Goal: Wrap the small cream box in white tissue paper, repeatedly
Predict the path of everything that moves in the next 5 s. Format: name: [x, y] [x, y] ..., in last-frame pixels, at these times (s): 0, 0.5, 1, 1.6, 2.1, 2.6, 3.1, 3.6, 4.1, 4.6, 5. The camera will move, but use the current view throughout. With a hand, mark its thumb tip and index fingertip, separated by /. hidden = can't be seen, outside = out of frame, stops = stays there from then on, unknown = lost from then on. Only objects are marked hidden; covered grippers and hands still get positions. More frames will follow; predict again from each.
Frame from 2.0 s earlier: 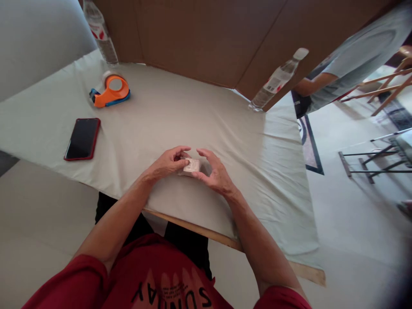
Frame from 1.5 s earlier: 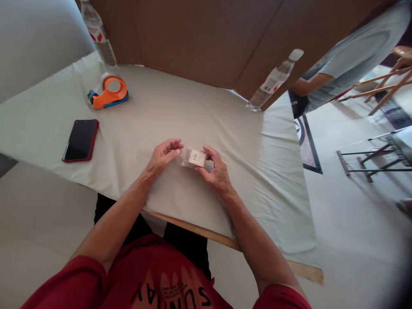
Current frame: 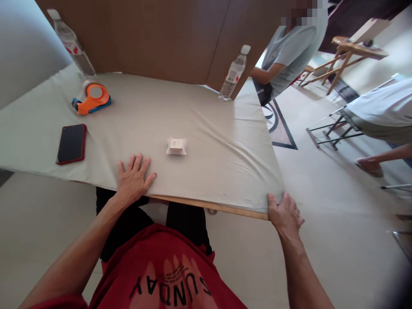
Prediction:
left hand: [152, 173]/[148, 159] [152, 177]/[148, 162] [124, 209]/[115, 193] [128, 185]/[123, 177] [147, 213]/[145, 208] [152, 230]/[155, 232] [167, 145]/[166, 137] [173, 151]/[170, 133] [174, 155]/[172, 133] [174, 156]/[175, 134] [173, 157]/[176, 134]
right hand: [270, 193]/[284, 192] [259, 179]/[271, 168] [212, 157]/[213, 147] [208, 176]/[205, 163] [202, 191]/[195, 178] [193, 200]/[184, 192] [177, 156]/[180, 129] [175, 155]/[174, 132] [180, 154]/[178, 146] [177, 145]/[177, 149] [179, 133]/[179, 138]

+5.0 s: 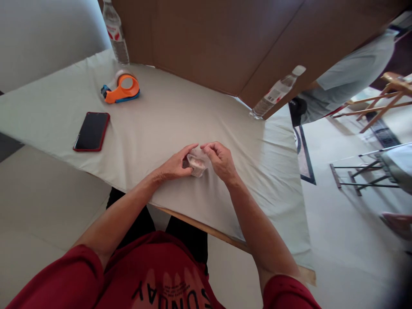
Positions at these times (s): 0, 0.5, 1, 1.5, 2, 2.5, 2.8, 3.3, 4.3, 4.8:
white tissue paper: [197, 162] [198, 159] [197, 160] [194, 164] [196, 156] [194, 156] [198, 158] [199, 158] [192, 147] [193, 160]
left hand: [191, 171]/[199, 145] [193, 167]/[195, 142] [191, 162]/[194, 154] [186, 156]/[193, 149] [184, 150]/[185, 142] [181, 154]/[181, 151] [175, 144]/[174, 144] [177, 153]/[179, 154] [177, 148]/[179, 132] [183, 168]/[185, 154]
right hand: [204, 147]/[203, 152] [206, 138]/[204, 143] [208, 134]/[207, 140] [188, 156]/[200, 155] [210, 146]/[209, 150] [205, 143]/[205, 148] [214, 144]/[215, 151] [216, 147]/[216, 152] [202, 153]/[203, 144] [198, 165]/[198, 157]

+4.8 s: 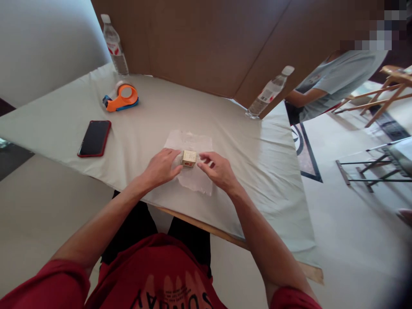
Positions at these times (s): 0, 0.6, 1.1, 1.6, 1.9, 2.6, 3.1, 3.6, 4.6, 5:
small cream box: [189, 158] [242, 172] [241, 173] [241, 173] [241, 173] [241, 172] [190, 159] stops
white tissue paper: [190, 160] [187, 161] [187, 159] [186, 161] [189, 161] [187, 161] [187, 161] [187, 161] [190, 150] [191, 151]
left hand: [181, 168]/[182, 156] [184, 181]/[183, 155] [184, 181]/[183, 157] [184, 159]/[181, 144] [186, 167]/[186, 153] [174, 183]/[177, 176] [174, 187]/[176, 176] [168, 185]/[173, 180] [179, 168]/[178, 168] [185, 162]/[183, 164]
right hand: [195, 165]/[194, 157] [241, 175]/[250, 164] [186, 155]/[185, 147] [193, 156]/[196, 146] [193, 156]/[196, 146] [235, 173]/[241, 163] [187, 167]/[187, 152] [185, 169]/[187, 156] [195, 166]/[196, 167] [195, 164]/[197, 167]

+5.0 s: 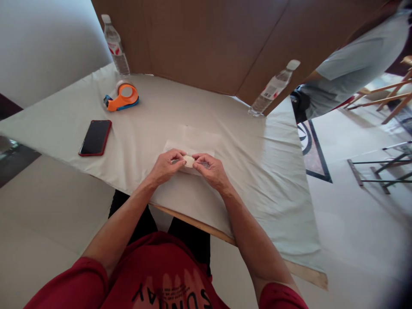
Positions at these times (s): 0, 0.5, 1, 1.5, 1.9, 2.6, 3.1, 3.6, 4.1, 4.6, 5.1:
small cream box: [188, 161] [189, 165] [188, 167] [185, 168] hidden hidden hidden hidden hidden hidden [193, 169]
white tissue paper: [191, 150] [191, 153] [192, 156] [191, 155] [190, 156] [189, 156] [189, 157] [191, 156] [193, 155] [196, 155] [198, 161]
left hand: [184, 161]/[182, 163] [185, 163]/[182, 166] [186, 162]/[182, 165] [186, 163]/[182, 164] [170, 164]/[171, 157] [168, 164]/[160, 165] [167, 163]/[162, 165] [174, 159]/[170, 160] [175, 159]/[171, 159] [177, 163]/[183, 160] [184, 167]/[188, 164]
right hand: [194, 164]/[196, 166] [195, 166]/[198, 169] [195, 165]/[199, 168] [187, 170]/[185, 169] [182, 173]/[181, 168] [181, 172]/[182, 169] [181, 172]/[181, 168] [181, 171]/[181, 168] [181, 170]/[181, 168] [190, 173]/[185, 169] [216, 170]/[218, 165]

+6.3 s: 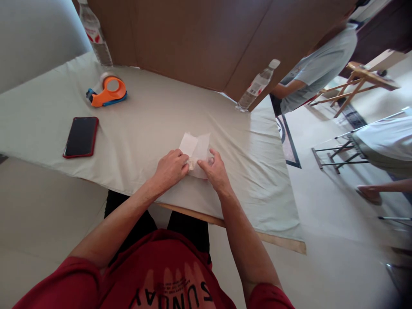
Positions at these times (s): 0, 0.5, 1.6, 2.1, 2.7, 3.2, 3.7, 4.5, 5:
white tissue paper: [196, 154] [194, 153] [188, 148] [188, 150] [190, 151] [188, 167] [187, 167] [189, 163] [189, 162]
left hand: [184, 164]/[186, 163] [184, 164]/[186, 165] [186, 162]/[185, 157] [186, 163]/[192, 157] [185, 163]/[186, 157] [185, 165]/[184, 160] [176, 172]/[184, 163] [191, 163]/[182, 143] [190, 167]/[184, 159]
right hand: [197, 160]/[206, 149] [193, 163]/[196, 153] [192, 168]/[190, 147] [194, 150]/[197, 145] [190, 150]/[189, 148] [193, 168]/[188, 166] [190, 174]/[187, 165] [200, 158]/[202, 151] [197, 156]/[191, 160]

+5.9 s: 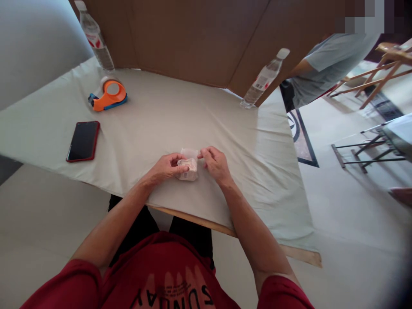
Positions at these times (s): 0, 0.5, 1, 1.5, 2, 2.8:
left hand: [190, 169]/[187, 162] [191, 167]/[189, 162] [191, 162]/[187, 150] [187, 164]/[187, 158] stops
right hand: [199, 152]/[198, 156] [191, 153]/[192, 156] [187, 167]/[188, 155] [190, 159]/[190, 150] [189, 152]/[189, 156] [190, 156]/[189, 160]

